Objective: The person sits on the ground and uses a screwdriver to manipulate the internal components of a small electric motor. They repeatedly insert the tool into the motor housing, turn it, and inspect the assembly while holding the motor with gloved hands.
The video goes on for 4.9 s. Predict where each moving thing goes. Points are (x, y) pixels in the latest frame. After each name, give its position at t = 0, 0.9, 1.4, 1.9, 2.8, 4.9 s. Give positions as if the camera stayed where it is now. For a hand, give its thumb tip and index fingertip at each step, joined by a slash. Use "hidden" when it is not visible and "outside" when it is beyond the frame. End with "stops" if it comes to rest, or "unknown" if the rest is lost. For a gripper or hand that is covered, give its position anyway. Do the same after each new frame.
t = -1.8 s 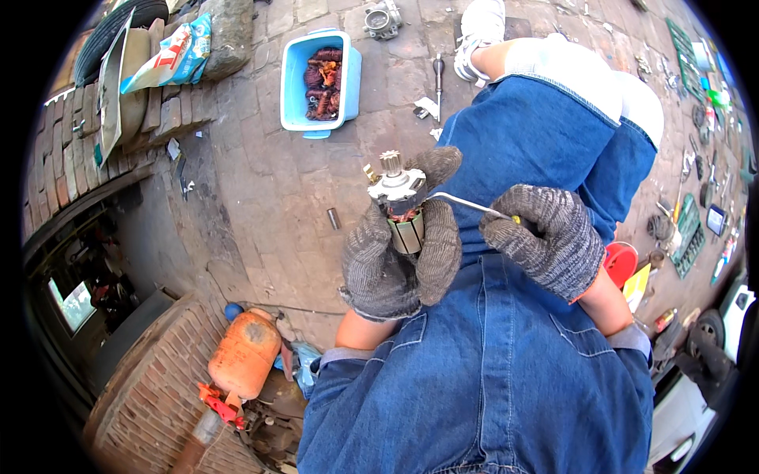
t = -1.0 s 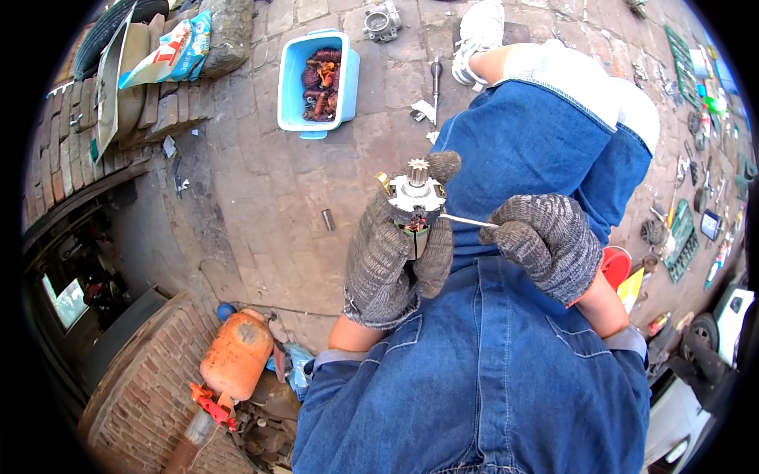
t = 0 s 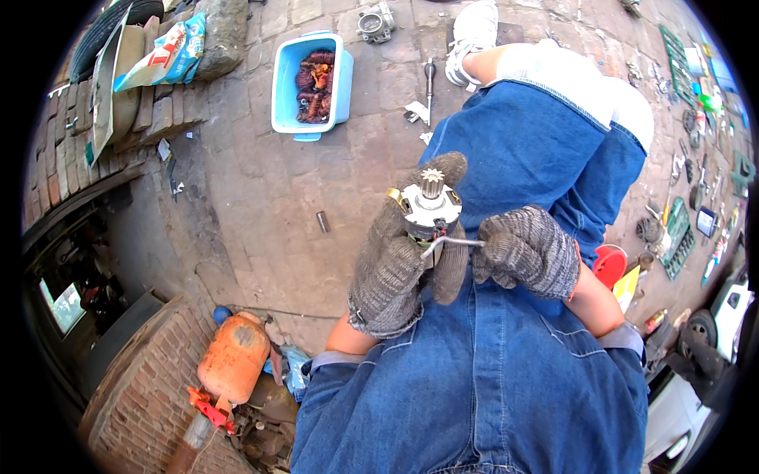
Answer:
small motor armature with gear and copper windings: (431, 211) (430, 192) (408, 175) (403, 179) (425, 194) (437, 199)
bent-tip screwdriver with black and yellow handle: (480, 243) (496, 177) (478, 224) (533, 218) (547, 173) (515, 184)
left hand: (402, 243)/(428, 181) (447, 214)/(407, 152) (394, 205)/(390, 177) (383, 193)/(409, 164) (458, 220)/(444, 152) (455, 220)/(443, 176)
right hand: (489, 262)/(486, 274) (451, 207)/(457, 193) (444, 245)/(445, 223) (491, 234)/(489, 217) (538, 199)/(492, 183) (493, 222)/(479, 224)

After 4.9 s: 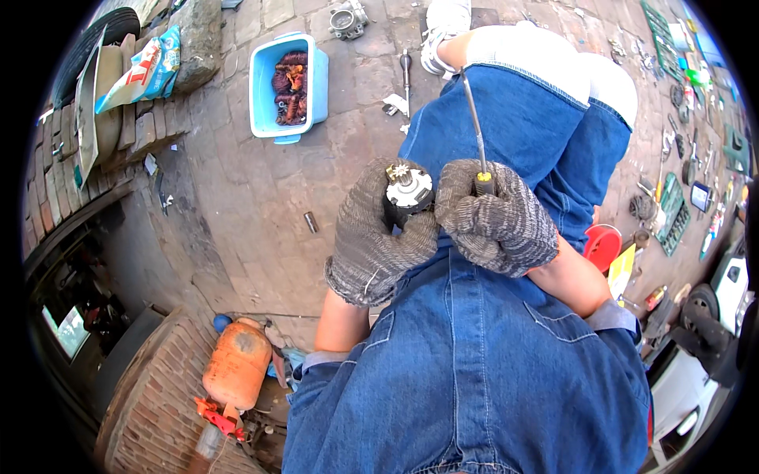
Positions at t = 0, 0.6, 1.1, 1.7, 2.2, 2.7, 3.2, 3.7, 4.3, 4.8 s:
small motor armature with gear and copper windings: (408, 193) (389, 214) (382, 226) (404, 182) (386, 189) (371, 168) (360, 175) (368, 177) (388, 190) (396, 185)
bent-tip screwdriver with black and yellow handle: (484, 172) (488, 215) (465, 215) (475, 192) (519, 157) (511, 190) (618, 102) (437, 176) (427, 180) (448, 176)
left hand: (429, 213)/(412, 169) (429, 240)/(406, 174) (421, 226)/(396, 186) (419, 199)/(386, 167) (407, 219)/(399, 175) (398, 186)/(373, 156) (380, 200)/(364, 169) (394, 206)/(374, 173) (403, 214)/(373, 173) (411, 214)/(391, 181)
right hand: (463, 213)/(451, 216) (462, 268)/(453, 254) (444, 258)/(428, 226) (451, 237)/(450, 235) (491, 195)/(482, 195) (478, 237)/(472, 220) (594, 103)/(561, 99) (422, 186)/(414, 161) (420, 206)/(415, 175) (432, 211)/(422, 195)

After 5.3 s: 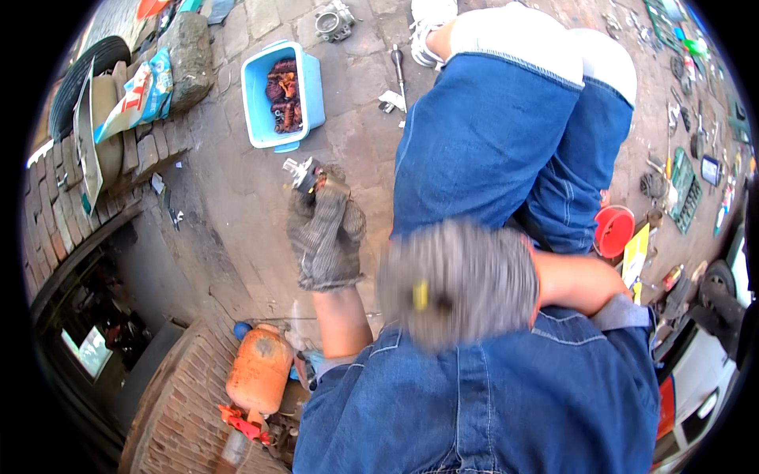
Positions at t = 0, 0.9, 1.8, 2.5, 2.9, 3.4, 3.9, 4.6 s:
small motor armature with gear and copper windings: (311, 178) (414, 192) (493, 114) (517, 130) outside outside outside outside
bent-tip screwdriver with black and yellow handle: (421, 296) (534, 95) (651, 139) (672, 93) outside (487, 13) stops
left hand: (331, 187)/(323, 169) (453, 239)/(428, 163) (533, 150)/(484, 88) (560, 163)/(508, 96) outside outside outside outside
right hand: (410, 317)/(389, 299) (488, 116)/(475, 103) (612, 123)/(615, 92) (650, 71)/(649, 60) outside (479, 15)/(483, 16) stops

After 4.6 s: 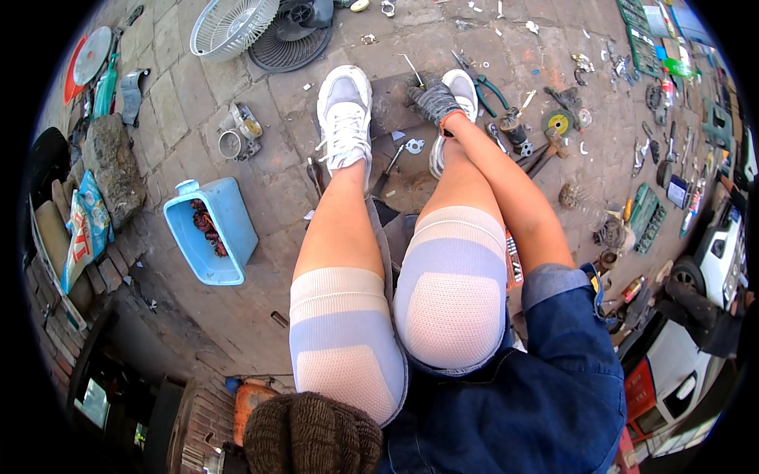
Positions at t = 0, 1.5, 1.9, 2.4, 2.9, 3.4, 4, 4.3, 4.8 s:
small motor armature with gear and copper windings: (228, 462) outside outside outside (343, 465) (331, 461) outside outside (325, 471)
bent-tip screwdriver with black and yellow handle: (421, 84) outside outside (413, 469) (407, 464) (408, 465) outside outside outside
left hand: (266, 416)/(248, 348) outside outside/(352, 470) outside/(349, 465) outside/(337, 455) outside/(334, 447) outside/(349, 468) outside (313, 467)/outside
right hand: (407, 91)/(410, 87) outside/(435, 469) (427, 473)/outside (417, 466)/(394, 469) (426, 464)/(397, 466) (438, 461)/(397, 472) outside outside outside

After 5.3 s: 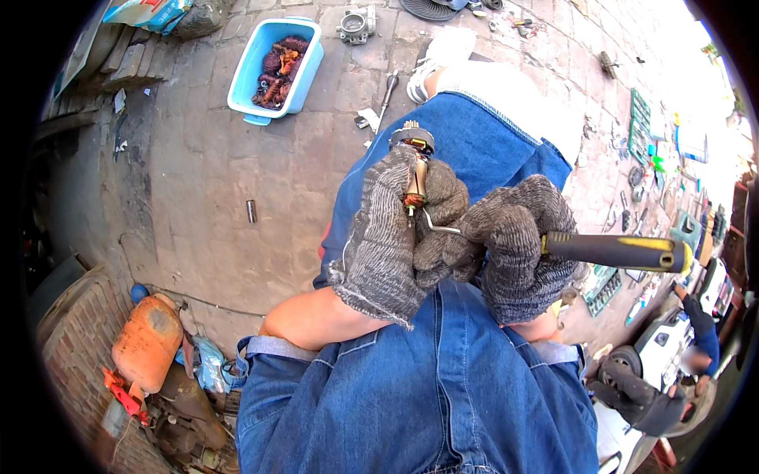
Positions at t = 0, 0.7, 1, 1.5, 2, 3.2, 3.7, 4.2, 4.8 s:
small motor armature with gear and copper windings: (414, 166) (413, 181) (417, 177) (418, 191) (427, 190) (444, 199) (450, 196) (450, 196) (438, 223)
bent-tip screwdriver with black and yellow handle: (540, 244) (499, 279) (503, 296) (482, 313) (492, 326) (495, 329) (523, 323) (530, 319) (527, 272)
left hand: (397, 151)/(439, 188) (384, 177)/(424, 187) (401, 157)/(436, 190) (404, 174)/(441, 203) (410, 179)/(444, 218) (427, 184)/(461, 221) (436, 171)/(465, 217) (435, 184)/(470, 218) (455, 289)/(470, 215)
right hand: (490, 231)/(492, 219) (439, 265)/(444, 245) (432, 269)/(431, 243) (439, 287)/(429, 256) (440, 298)/(428, 271) (430, 288)/(424, 263) (466, 289)/(463, 261) (501, 300)/(496, 275) (517, 250)/(527, 213)

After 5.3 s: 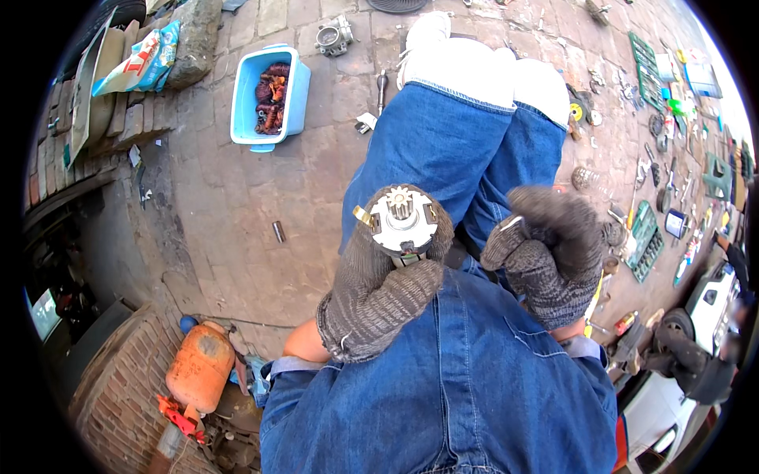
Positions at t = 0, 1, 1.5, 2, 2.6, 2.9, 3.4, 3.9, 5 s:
small motor armature with gear and copper windings: (403, 223) (447, 212) (396, 182) (420, 193) (376, 187) (381, 197) (383, 204) (357, 203) (381, 190)
bent-tip screwdriver with black and yellow handle: (512, 223) (479, 198) (483, 221) (454, 204) (450, 197) (433, 216) (429, 216) hidden (490, 213)
left hand: (432, 278)/(416, 195) (434, 238)/(425, 181) (391, 235)/(363, 178) (407, 223)/(377, 171) (359, 224)/(388, 175) (344, 231)/(376, 186) (351, 242)/(372, 191) (367, 238)/(380, 195) (405, 237)/(394, 179)
right hand: (512, 264)/(520, 200) (446, 220)/(453, 195) (427, 230)/(438, 201) (428, 221)/(432, 193) (444, 223)/(434, 196) (437, 245)/(425, 218) (424, 237)/(417, 204) unknown

